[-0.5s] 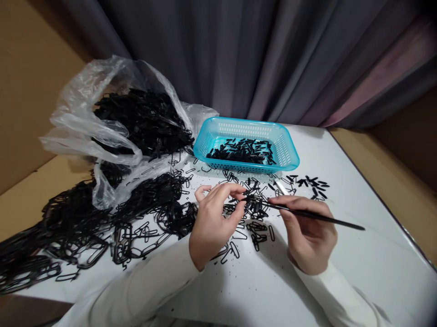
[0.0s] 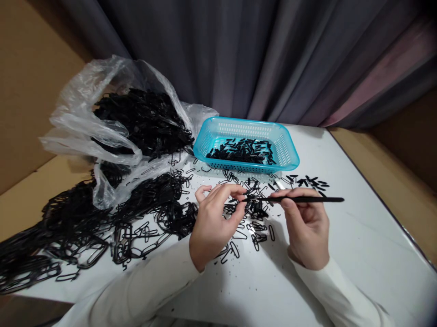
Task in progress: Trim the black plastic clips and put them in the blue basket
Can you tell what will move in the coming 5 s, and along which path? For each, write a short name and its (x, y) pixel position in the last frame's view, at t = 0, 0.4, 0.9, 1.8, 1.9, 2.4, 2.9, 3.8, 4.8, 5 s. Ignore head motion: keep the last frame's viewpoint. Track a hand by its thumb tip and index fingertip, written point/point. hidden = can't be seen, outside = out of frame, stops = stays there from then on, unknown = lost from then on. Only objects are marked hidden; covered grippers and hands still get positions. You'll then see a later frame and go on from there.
long black-handled file: (298, 199) (281, 195) (276, 197) (284, 194) (303, 197) (314, 225) (311, 223) (312, 231) (295, 277) (276, 275)
left hand: (240, 201)/(246, 195) (242, 202)/(249, 197) (244, 204)/(251, 206) (242, 204)/(249, 204) (242, 203)/(248, 204) (240, 204)/(247, 204) (241, 206)/(249, 206) stops
right hand: (285, 199)/(290, 195) (278, 194)/(279, 193) (275, 195)/(275, 194) (286, 192)/(288, 192) (294, 197)/(300, 194) (284, 218)/(293, 215) (283, 219)/(290, 216) (284, 223)/(289, 222) (270, 241)/(264, 246) (260, 240)/(259, 245)

